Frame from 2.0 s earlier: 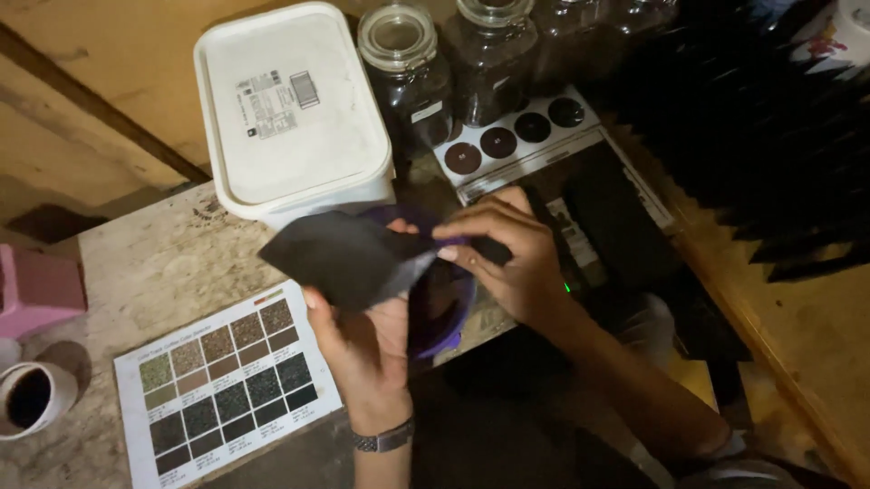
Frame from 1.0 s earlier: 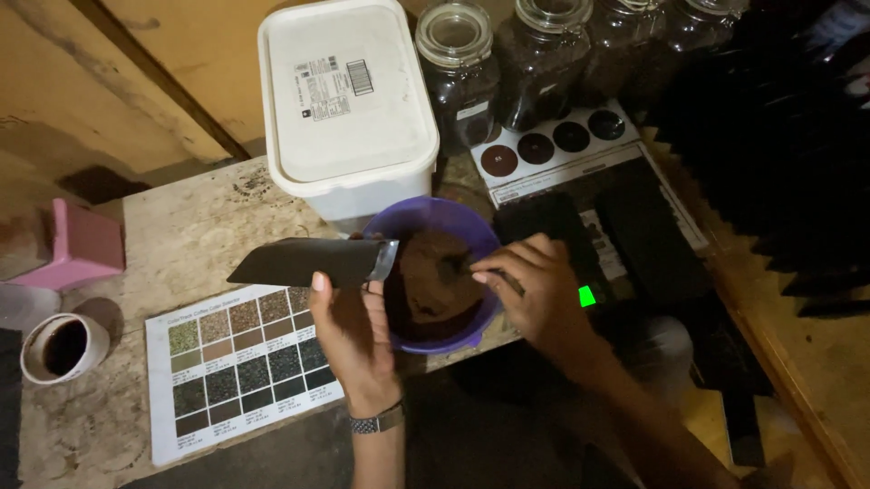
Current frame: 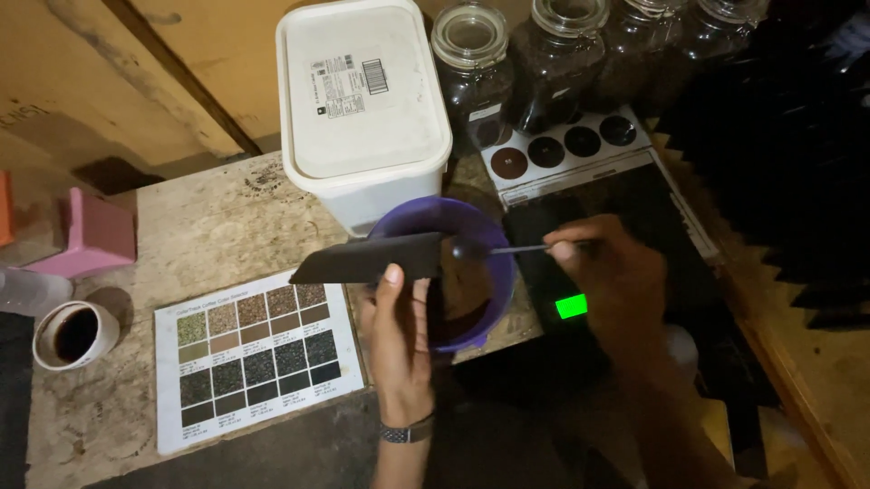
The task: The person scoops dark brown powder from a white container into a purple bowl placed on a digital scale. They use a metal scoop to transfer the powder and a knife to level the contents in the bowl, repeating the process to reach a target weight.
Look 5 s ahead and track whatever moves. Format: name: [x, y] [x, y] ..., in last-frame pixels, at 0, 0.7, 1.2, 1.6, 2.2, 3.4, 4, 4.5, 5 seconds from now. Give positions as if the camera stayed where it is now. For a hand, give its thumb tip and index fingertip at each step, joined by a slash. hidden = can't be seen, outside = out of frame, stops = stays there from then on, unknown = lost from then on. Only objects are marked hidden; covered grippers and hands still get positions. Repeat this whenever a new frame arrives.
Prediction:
black foil-lined pouch: [371, 258] [361, 273] [449, 264] [473, 250] [583, 229] stops
metal spoon: [483, 250] [496, 227] hidden hidden hidden hidden hidden hidden hidden
left hand: [393, 270]/[377, 249] [359, 290]/[362, 248] [403, 274]/[451, 239] [411, 262]/[473, 252] [486, 267]/[460, 231] [490, 270]/[461, 232] [490, 269]/[462, 231] [493, 270]/[465, 231] [561, 247]/[531, 207]
right hand: [556, 249]/[556, 241] [575, 245]/[574, 236] [518, 263]/[519, 244] [543, 228]/[547, 224] [669, 205]/[677, 195] [688, 231]/[676, 225] [695, 248]/[690, 239] [696, 248]/[690, 242] [641, 236]/[655, 209]

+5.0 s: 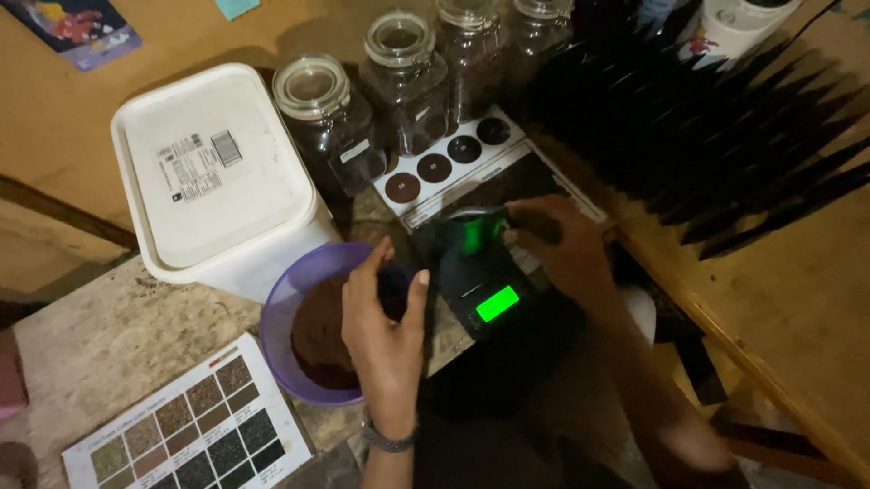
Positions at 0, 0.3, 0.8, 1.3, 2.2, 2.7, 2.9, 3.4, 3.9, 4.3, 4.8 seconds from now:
black foil-lined pouch: [469, 242] [466, 242] [478, 256] [482, 254] [506, 251] [527, 262] [547, 258] [654, 266] [762, 302] [801, 317] [854, 284]
left hand: [423, 273]/[387, 242] [435, 248]/[423, 222] [453, 244]/[451, 244] [454, 248]/[436, 237] [506, 257]/[503, 256] [533, 266]/[527, 271] [553, 264]/[548, 273] [684, 273]/[667, 265] [773, 311]/[763, 295] [799, 326]/[784, 309] [855, 308]/[844, 279]
right hand: [509, 234]/[513, 206] [492, 226]/[493, 206] [498, 230]/[506, 222] [519, 238]/[526, 232] [525, 257]/[538, 212] [546, 254]/[550, 245] [550, 273]/[570, 217] [613, 280]/[685, 249] [707, 324]/[797, 292] [774, 325]/[833, 300] [812, 305]/outside

